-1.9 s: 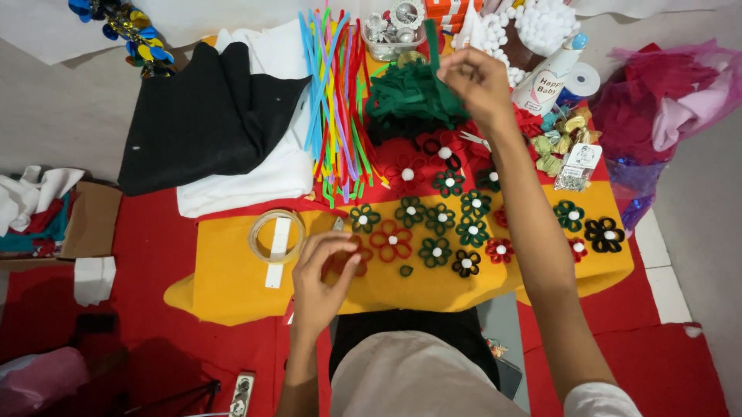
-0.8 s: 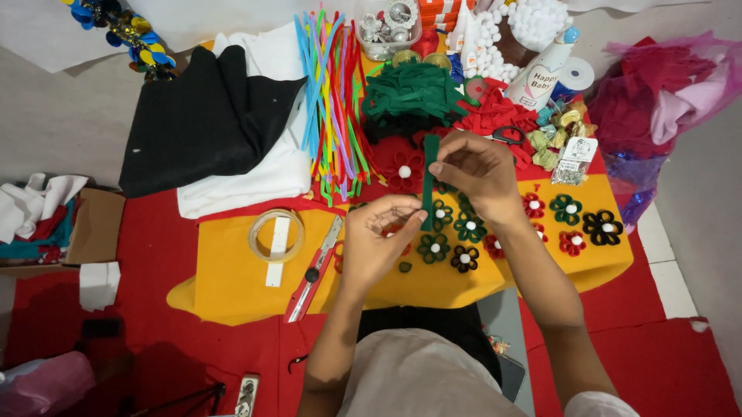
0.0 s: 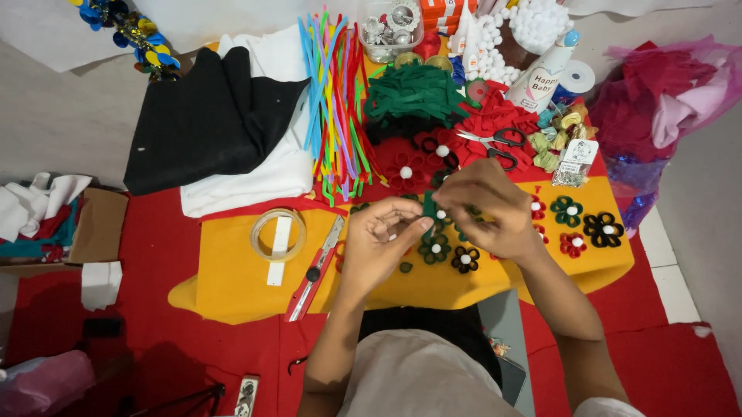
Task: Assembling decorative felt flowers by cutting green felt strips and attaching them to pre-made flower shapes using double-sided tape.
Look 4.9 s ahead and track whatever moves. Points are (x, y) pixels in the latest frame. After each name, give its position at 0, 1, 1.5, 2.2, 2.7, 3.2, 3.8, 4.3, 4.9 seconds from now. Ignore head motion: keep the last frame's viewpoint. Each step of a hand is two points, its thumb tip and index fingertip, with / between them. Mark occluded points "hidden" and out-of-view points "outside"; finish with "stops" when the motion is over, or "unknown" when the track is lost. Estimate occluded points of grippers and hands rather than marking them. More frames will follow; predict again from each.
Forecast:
green felt strip: (429, 205) (414, 199) (416, 200) (422, 200) (431, 202) (416, 194) (415, 194) (453, 177) (446, 190)
short green felt offcut: hidden hidden hidden hidden hidden hidden hidden (416, 163) (396, 127)
black-handled scissors: (492, 141) (494, 144) (499, 147) (480, 240) (469, 221) (501, 130) (489, 137) stops
left hand: (431, 224)/(425, 212) (407, 215)/(406, 205) (405, 213)/(406, 202) (409, 208)/(414, 200) (413, 211)/(419, 204) (399, 207)/(401, 198) (404, 209)/(401, 200) (401, 175)/(400, 171) (421, 192)/(418, 178)
right hand: (443, 195)/(436, 200) (504, 144)/(505, 137) (514, 166)/(524, 144) (522, 262)/(462, 269) (518, 244)/(476, 256) (510, 154)/(513, 135) (450, 181)/(445, 170) (468, 173)/(469, 172) (462, 189)/(467, 186)

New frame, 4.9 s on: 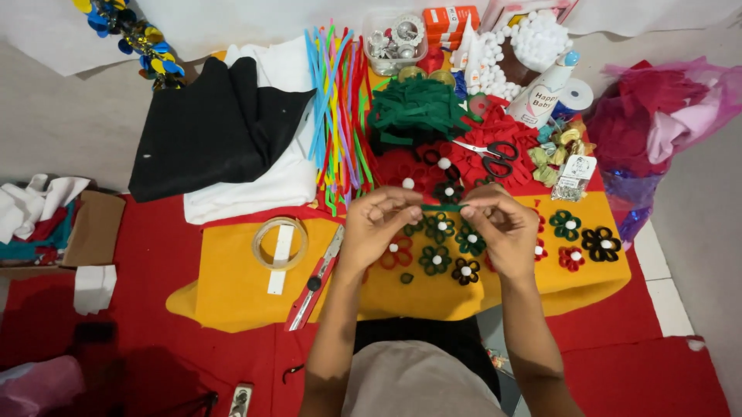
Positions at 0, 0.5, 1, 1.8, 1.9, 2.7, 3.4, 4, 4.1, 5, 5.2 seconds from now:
green felt strip: (441, 208) (428, 236) (427, 239) (417, 244) (398, 249) (288, 266) (366, 307) (371, 319) (370, 321) (291, 267) (309, 265)
black-handled scissors: (487, 152) (487, 152) (487, 152) (487, 152) (487, 152) (485, 157) (453, 269) (444, 267) (444, 267) (449, 227) (443, 233)
roll of double-sided tape: (279, 243) (279, 243) (279, 243) (279, 243) (279, 243) (284, 253) (382, 264) (386, 272) (386, 272) (274, 253) (281, 249)
small piece of tape: hidden hidden hidden hidden hidden hidden hidden hidden hidden (417, 207) (409, 221)
left hand: (417, 210)/(414, 197) (425, 235)/(425, 224) (428, 240)/(428, 228) (423, 254)/(419, 237) (404, 255)/(403, 244) (289, 278)/(286, 262) (365, 310)/(365, 301) (374, 317)/(369, 311) (374, 318)/(369, 313) (288, 268)/(294, 264) (314, 266)/(311, 267)
right hand: (457, 208)/(461, 205) (433, 238)/(435, 232) (429, 237)/(430, 226) (425, 241)/(426, 239) (441, 224)/(438, 223) (495, 171)/(499, 158) (467, 310)/(467, 270) (470, 300)/(467, 276) (467, 300)/(459, 273) (458, 245)/(461, 234) (456, 250)/(460, 232)

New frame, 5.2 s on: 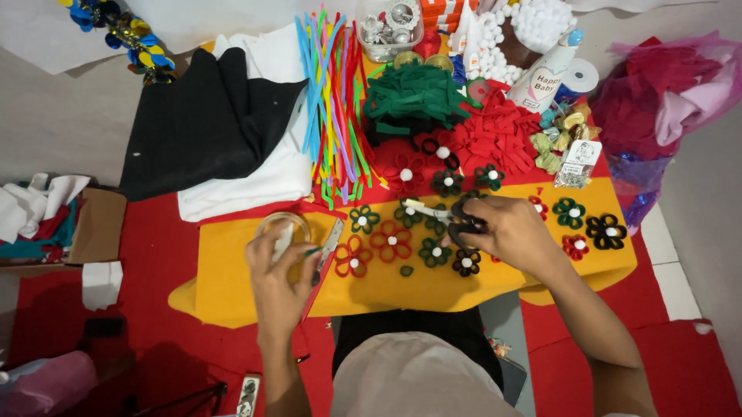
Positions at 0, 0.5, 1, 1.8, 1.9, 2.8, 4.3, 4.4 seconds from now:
green felt strip: (312, 251) (398, 253) (398, 253) (394, 254) (399, 254) (418, 264) stops
black-handled scissors: (448, 217) (447, 249) (446, 251) (486, 133) stops
small piece of tape: (413, 205) (414, 247) (414, 253) (409, 243) (414, 243) (436, 259) hidden hidden
left hand: (316, 252)/(313, 253) (406, 258)/(404, 250) (403, 252)/(402, 248) (406, 257)/(401, 244) (410, 257)/(405, 245) (431, 268)/(426, 256) (430, 268)/(427, 261) (427, 269)/(416, 255)
right hand: (462, 234)/(466, 216) (454, 259)/(466, 240) (461, 262)/(465, 244) (481, 160)/(477, 156) (447, 209)/(446, 208) (435, 262)/(439, 261) stops

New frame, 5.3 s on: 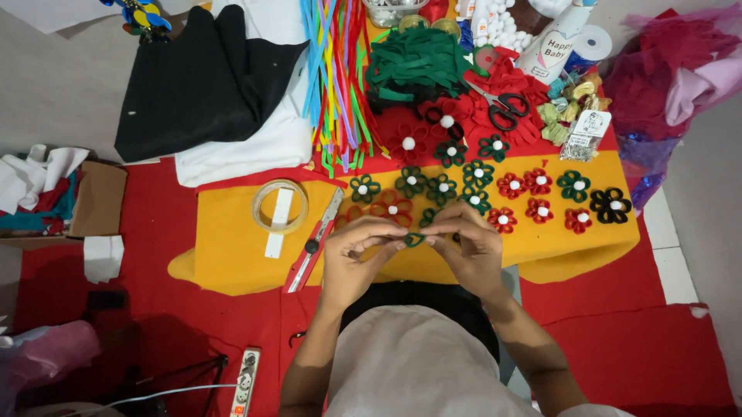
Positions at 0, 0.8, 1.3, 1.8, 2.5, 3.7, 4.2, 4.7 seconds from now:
green felt strip: (414, 239) (380, 232) (388, 229) (401, 233) (403, 231) (408, 233) (420, 226) (418, 227)
small green felt loop: hidden (405, 240) (414, 228) stops
left hand: (406, 241)/(405, 231) (379, 243)/(375, 226) (395, 242)/(393, 218) (406, 245)/(404, 218) (404, 241)/(408, 218) (411, 244)/(413, 219) (419, 263)/(413, 212) (407, 249)/(398, 207)
right hand: (425, 234)/(424, 230) (402, 247)/(408, 246) (423, 234)/(414, 232) (422, 237)/(416, 238) (424, 234)/(412, 235) (421, 232)/(414, 231) (431, 233)/(432, 226) (428, 227)/(427, 227)

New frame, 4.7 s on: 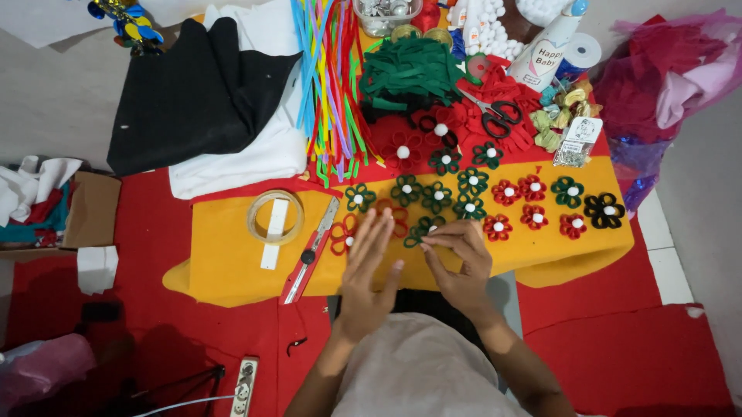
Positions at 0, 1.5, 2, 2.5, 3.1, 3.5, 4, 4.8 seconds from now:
green felt strip: (413, 239) (397, 256) stops
small green felt loop: (409, 243) (394, 263) stops
green felt strip: hidden hidden hidden (422, 89) (426, 117) (421, 191) (420, 205) (423, 228)
left hand: (402, 260)/(392, 218) (339, 245)/(339, 227) (347, 256)/(340, 234) (351, 258)/(345, 239) (371, 219)/(367, 198) (400, 193)/(397, 184) (394, 206)/(393, 200) (416, 222)/(415, 216)
right hand: (423, 237)/(421, 236) (442, 127)/(440, 121) (406, 112)/(403, 110) (425, 88)/(420, 80) (440, 126)/(440, 114) (439, 194)/(437, 181) (444, 199)/(441, 201) (434, 219)/(428, 218)

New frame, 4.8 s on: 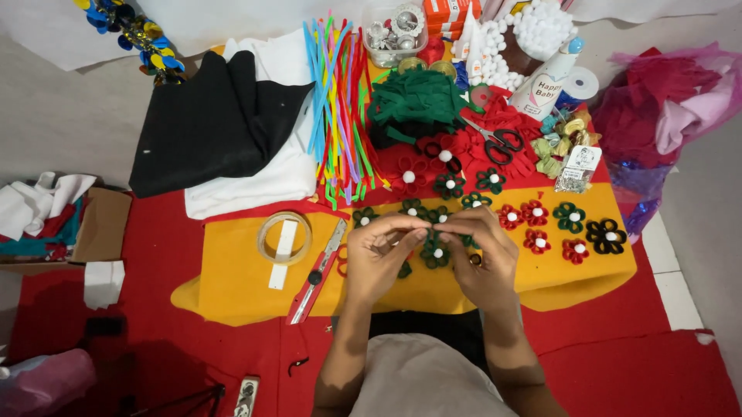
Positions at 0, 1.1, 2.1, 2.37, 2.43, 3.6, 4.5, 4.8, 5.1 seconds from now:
black-handled scissors: (492, 139) (492, 139) (526, 139) (519, 177) (519, 194) (466, 221) (476, 245) (474, 237) (476, 229)
roll of double-sided tape: (284, 237) (284, 237) (348, 240) (393, 243) (399, 240) (413, 246) (403, 238) stops
green felt strip: (431, 235) (413, 234) (333, 281) (372, 284) (383, 283) (420, 287) (410, 270) stops
left hand: (425, 230)/(424, 223) (418, 237)/(420, 228) (333, 287)/(328, 277) (371, 286)/(367, 278) (381, 288)/(377, 279) (413, 286)/(416, 283) (403, 279)/(402, 267) (410, 278)/(410, 267) (408, 279)/(409, 266)
right hand: (443, 226)/(437, 225) (431, 231)/(429, 227) (533, 164)/(546, 140) (511, 208)/(527, 175) (497, 229)/(517, 191) (443, 236)/(449, 230) (461, 295)/(493, 245) (452, 260)/(502, 228) (462, 248)/(511, 221)

